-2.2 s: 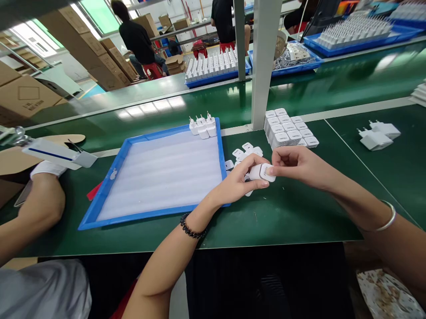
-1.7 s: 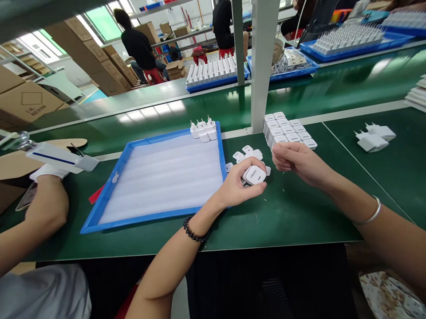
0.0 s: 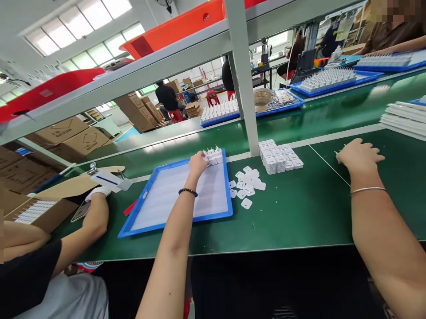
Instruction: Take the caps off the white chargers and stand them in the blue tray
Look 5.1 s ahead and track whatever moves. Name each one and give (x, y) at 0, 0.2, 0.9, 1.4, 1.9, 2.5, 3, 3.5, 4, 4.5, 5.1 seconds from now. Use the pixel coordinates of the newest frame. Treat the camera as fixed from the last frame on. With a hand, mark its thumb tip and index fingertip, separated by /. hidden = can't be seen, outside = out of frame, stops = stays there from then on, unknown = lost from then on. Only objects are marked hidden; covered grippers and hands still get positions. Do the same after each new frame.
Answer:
white charger: (342, 157) (326, 160) (251, 174) (237, 173) (242, 176) (243, 177) stops
white square cap: hidden hidden hidden (264, 185) (265, 171) (255, 175) stops
left hand: (212, 161)/(207, 156) (208, 164)/(205, 151) (254, 179)/(257, 169) (252, 178)/(246, 168) (255, 185)/(253, 173) (260, 184)/(257, 173) (262, 186)/(259, 177) stops

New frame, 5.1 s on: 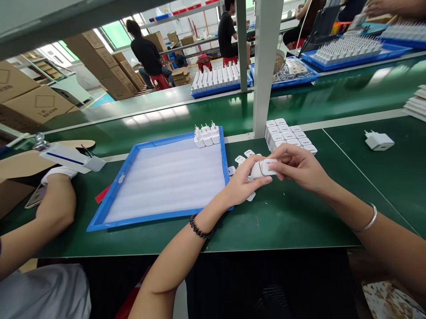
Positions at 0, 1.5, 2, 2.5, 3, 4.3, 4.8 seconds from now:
white charger: (257, 170) (261, 173) (260, 173) (256, 181) (240, 165) (186, 136) (185, 135)
white square cap: (268, 167) (268, 171) (266, 172) (258, 180) (240, 161) hidden hidden
left hand: (275, 179)/(270, 166) (274, 183)/(275, 165) (273, 184)/(274, 167) (271, 181)/(266, 181) (241, 147)/(252, 163) (191, 132)/(185, 130) (189, 133)/(185, 133)
right hand: (267, 167)/(270, 166) (265, 172)/(275, 164) (262, 173)/(270, 163) (275, 146)/(270, 159) (292, 130)/(287, 138) (345, 107)/(353, 110) (350, 112)/(350, 108)

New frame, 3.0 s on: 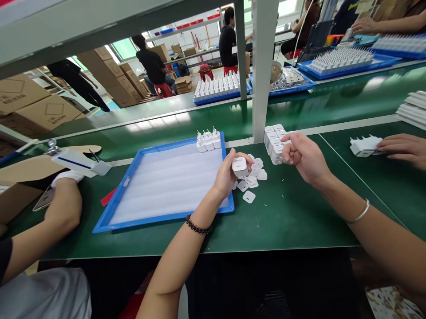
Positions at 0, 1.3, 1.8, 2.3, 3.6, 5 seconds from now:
white charger: (240, 167) (189, 141) stops
white charger: (373, 143) (373, 143) (373, 143) hidden (322, 113) (250, 171)
left hand: (240, 151)/(251, 166) (194, 137)/(188, 135) (192, 138)/(188, 139) (209, 146)/(209, 138) (233, 161)/(234, 148) (260, 178)/(257, 167)
right hand: (288, 135)/(284, 143) (337, 113)/(344, 116) (343, 118)/(343, 114) unknown

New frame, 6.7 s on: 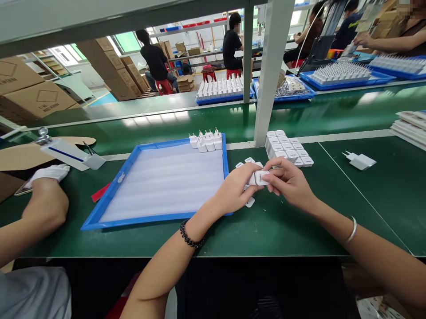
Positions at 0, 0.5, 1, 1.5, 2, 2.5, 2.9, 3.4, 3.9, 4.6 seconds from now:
white charger: (255, 178) (255, 179) (257, 180) (258, 181) (258, 183) (254, 180) (249, 190) (244, 193) (254, 185) (213, 166)
white square cap: (262, 177) (262, 178) (262, 179) (262, 180) (262, 182) (254, 178) (250, 188) (246, 192) (258, 183) hidden
left hand: (262, 185)/(265, 175) (262, 186)/(266, 176) (262, 186)/(265, 177) (261, 186)/(266, 176) (259, 188)/(268, 176) (266, 190)/(261, 177) (267, 201)/(261, 190) (269, 197)/(259, 201) (264, 198)/(272, 182) (221, 153)/(221, 159)
right hand: (262, 175)/(265, 173) (261, 175)/(265, 174) (260, 177)/(265, 174) (260, 178)/(270, 174) (258, 181)/(270, 174) (274, 165)/(266, 179) (266, 172)/(261, 187) (268, 173)/(260, 188) (272, 167)/(264, 183) (314, 130)/(302, 148)

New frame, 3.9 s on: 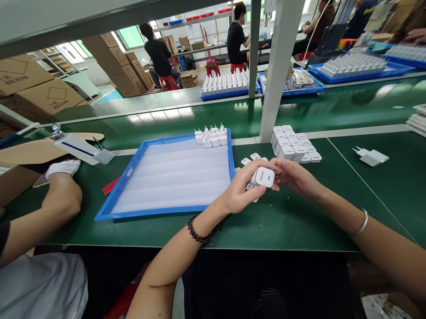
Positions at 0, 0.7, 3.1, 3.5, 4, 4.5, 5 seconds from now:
white charger: (373, 158) (373, 158) (364, 139) (294, 147) (260, 169) (242, 164) (254, 175)
white charger: (262, 178) (221, 158) (196, 144) (200, 143) stops
white square cap: (255, 196) (255, 196) (255, 196) (255, 196) (255, 196) (258, 196) (278, 167)
left hand: (272, 191)/(280, 175) (227, 147)/(227, 153) (198, 136)/(197, 137) (198, 139)/(193, 134) (261, 179)/(258, 169) (252, 170)/(245, 159) (267, 183)/(263, 172)
right hand: (279, 161)/(270, 178) (324, 123)/(310, 142) (347, 140)/(367, 139) (286, 150)/(289, 143) (268, 167)/(259, 164) (255, 199)/(257, 200) (279, 170)/(268, 165)

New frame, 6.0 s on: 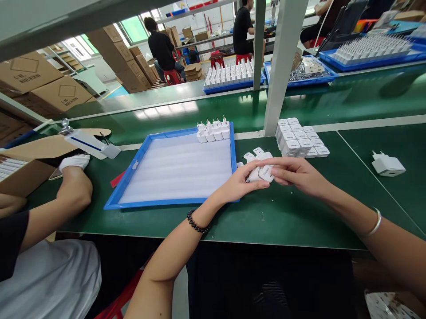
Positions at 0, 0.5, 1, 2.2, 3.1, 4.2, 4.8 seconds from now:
white charger: (258, 175) (258, 175) (259, 177) (252, 178) (242, 166) (203, 129) (200, 136)
white charger: (388, 165) (388, 165) (388, 165) (388, 165) (388, 165) hidden (274, 163)
white square cap: (266, 173) (265, 174) (266, 176) (254, 176) (241, 163) hidden hidden
left hand: (269, 184)/(273, 166) (269, 185)/(273, 167) (273, 188)/(272, 176) (265, 186)/(263, 181) (241, 159)/(250, 163) (216, 143)/(218, 128) (269, 178)/(277, 154)
right hand: (269, 170)/(254, 166) (267, 172)/(252, 165) (266, 174)/(254, 155) (279, 151)/(265, 154) (306, 122)/(287, 137) unknown

